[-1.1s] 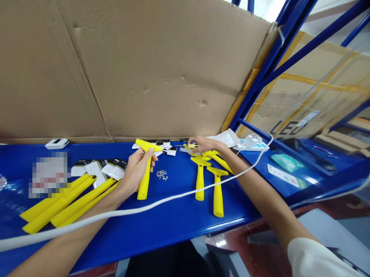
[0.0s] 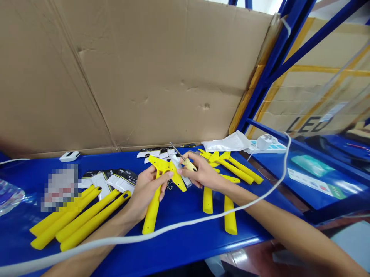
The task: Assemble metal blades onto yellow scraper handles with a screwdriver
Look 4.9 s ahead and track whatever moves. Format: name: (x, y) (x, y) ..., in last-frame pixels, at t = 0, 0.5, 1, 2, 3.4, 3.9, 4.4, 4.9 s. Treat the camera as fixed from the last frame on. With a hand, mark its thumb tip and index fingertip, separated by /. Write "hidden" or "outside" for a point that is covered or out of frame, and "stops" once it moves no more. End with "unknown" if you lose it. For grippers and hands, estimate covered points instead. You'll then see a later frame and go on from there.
yellow scraper handle: (155, 196) (155, 195) (154, 198) (164, 209) (163, 212) (163, 211) (144, 177) (141, 176)
yellow and black screwdriver: (187, 163) (185, 167) (191, 181) (188, 163) (188, 164) (190, 163) (188, 168) (176, 180)
metal scraper blade: (180, 170) (178, 174) (177, 179) (191, 184) (187, 178) (189, 179) (139, 144) (136, 145)
yellow blade clamp plate: (177, 177) (174, 179) (171, 180) (181, 177) (181, 180) (182, 179) (139, 151) (135, 150)
left hand: (176, 171)/(171, 169) (174, 169)/(168, 169) (175, 171)/(171, 170) (187, 179)/(187, 182) (187, 183)/(188, 188) (188, 182)/(188, 186) (148, 151)/(148, 153) (144, 149)/(143, 151)
right hand: (175, 173)/(183, 165) (171, 176)/(185, 175) (184, 186)/(174, 184) (176, 177)/(187, 172) (179, 174)/(181, 174) (179, 172)/(181, 174) (177, 178)/(179, 173) (171, 194)/(170, 190)

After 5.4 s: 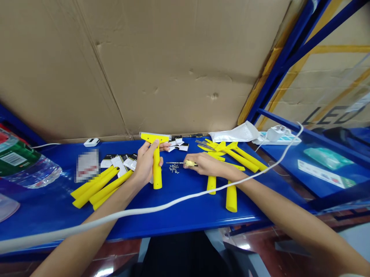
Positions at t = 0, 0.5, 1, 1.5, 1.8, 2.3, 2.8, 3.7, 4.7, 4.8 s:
yellow scraper handle: (157, 162) (166, 173) (169, 180) (169, 181) (168, 173) (157, 164) (160, 167) (171, 188) (171, 190) (173, 190)
yellow and black screwdriver: (188, 163) (199, 147) (195, 151) (194, 150) (199, 143) (186, 160) (186, 161) (201, 148) stops
metal scraper blade: (156, 134) (175, 145) (181, 153) (182, 153) (177, 146) (154, 136) (161, 139) (192, 162) stops
yellow blade clamp plate: (155, 138) (173, 149) (178, 156) (179, 155) (173, 150) (153, 140) (160, 143) (188, 163) stops
left hand: (161, 139)/(162, 140) (178, 151)/(178, 153) (185, 158)/(186, 156) (186, 158)/(187, 161) (180, 152)/(179, 156) (161, 140)/(161, 144) (168, 144)/(166, 146) (194, 164)/(192, 170) stops
right hand: (187, 167)/(186, 169) (187, 151)/(189, 153) (184, 158)/(184, 156) (183, 162)/(185, 158) (188, 144)/(192, 150) (181, 168)/(180, 165) (185, 170)/(184, 170) (185, 158)/(202, 156) (184, 158)/(198, 156) (184, 159)/(196, 158)

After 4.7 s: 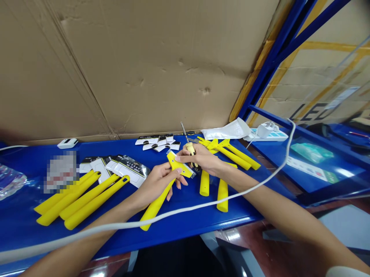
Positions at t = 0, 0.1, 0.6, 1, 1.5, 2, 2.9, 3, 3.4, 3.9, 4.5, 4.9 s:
yellow scraper handle: (160, 195) (162, 196) (167, 174) (173, 165) (139, 156) (127, 160) (137, 160) (138, 161) (139, 161) (144, 163) (147, 164) (143, 162)
yellow and black screwdriver: (190, 148) (191, 148) (197, 141) (199, 139) (195, 141) (177, 171) (173, 170) (174, 171) (173, 176) (177, 171) (174, 176) (180, 165)
metal scraper blade: (183, 163) (183, 162) (187, 157) (187, 153) (142, 115) (137, 115) (151, 119) (153, 122) (154, 123) (159, 128) (162, 132) (157, 128)
left hand: (186, 167)/(184, 172) (185, 166)/(183, 173) (180, 170)/(172, 143) (165, 172)/(186, 161) (146, 137)/(139, 131) (132, 137)/(128, 133) (146, 140)/(140, 130) (147, 140)/(142, 131) (149, 139)/(144, 135) (155, 144)/(150, 138) (159, 147)/(153, 139) (154, 142)/(148, 136)
right hand: (175, 159)/(190, 156) (174, 160)/(188, 158) (178, 154)/(195, 149) (179, 151)/(197, 148) (179, 142)/(183, 151) (173, 174)/(171, 175) (170, 174)/(167, 177) (170, 175)/(169, 178) (167, 189)/(169, 187) (174, 187)/(169, 181) (170, 187)/(169, 183) (180, 171)/(174, 171)

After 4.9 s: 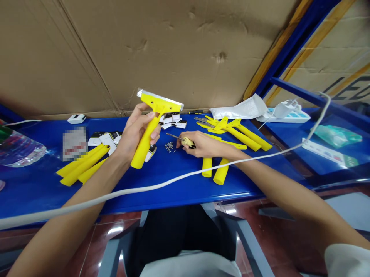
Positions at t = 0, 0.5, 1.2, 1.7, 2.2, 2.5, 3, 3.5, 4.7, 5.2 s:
yellow scraper handle: (148, 135) (149, 136) (154, 142) (162, 152) (163, 154) (162, 154) (162, 154) (161, 153) (163, 155) (157, 147)
yellow and black screwdriver: (186, 142) (182, 146) (208, 116) (201, 122) (204, 118) (204, 120) (204, 118) (205, 115) (201, 120) (212, 108)
metal scraper blade: (161, 98) (163, 100) (166, 111) (177, 121) (179, 124) (177, 124) (176, 123) (176, 123) (179, 124) (171, 112)
left hand: (158, 114)/(153, 108) (160, 115)/(154, 108) (166, 122)/(160, 117) (175, 131)/(173, 127) (177, 133)/(174, 128) (174, 132)/(173, 127) (175, 133)/(172, 128) (174, 131)/(173, 126) (178, 133)/(175, 129) (168, 123)/(164, 119)
right hand: (185, 148)/(179, 148) (177, 152)/(178, 152) (187, 123)/(204, 125) (184, 128)/(197, 130) (184, 126)/(201, 124) (184, 129)/(200, 127) (183, 130)/(200, 125) (184, 130)/(201, 123) (184, 133)/(199, 126) (208, 91)/(205, 108)

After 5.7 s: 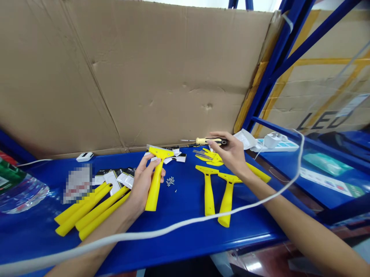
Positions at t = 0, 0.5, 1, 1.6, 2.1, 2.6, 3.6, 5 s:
yellow and black screwdriver: (203, 141) (200, 153) (202, 155) (198, 157) (197, 154) (198, 154) (200, 151) (196, 155)
right hand: (208, 141)/(210, 134) (205, 155)/(208, 150) (207, 158)/(213, 152) (203, 157)/(206, 155) (201, 159)/(202, 149) (201, 157)/(205, 150) (202, 149)/(205, 147) (196, 159)/(197, 152)

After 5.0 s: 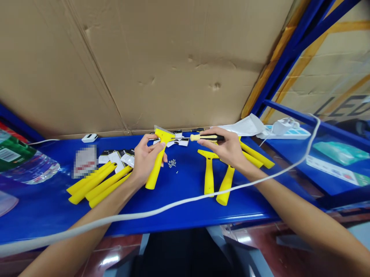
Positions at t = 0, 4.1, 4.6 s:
left hand: (169, 143)/(159, 139) (163, 138)/(156, 139) (165, 138)/(157, 139)

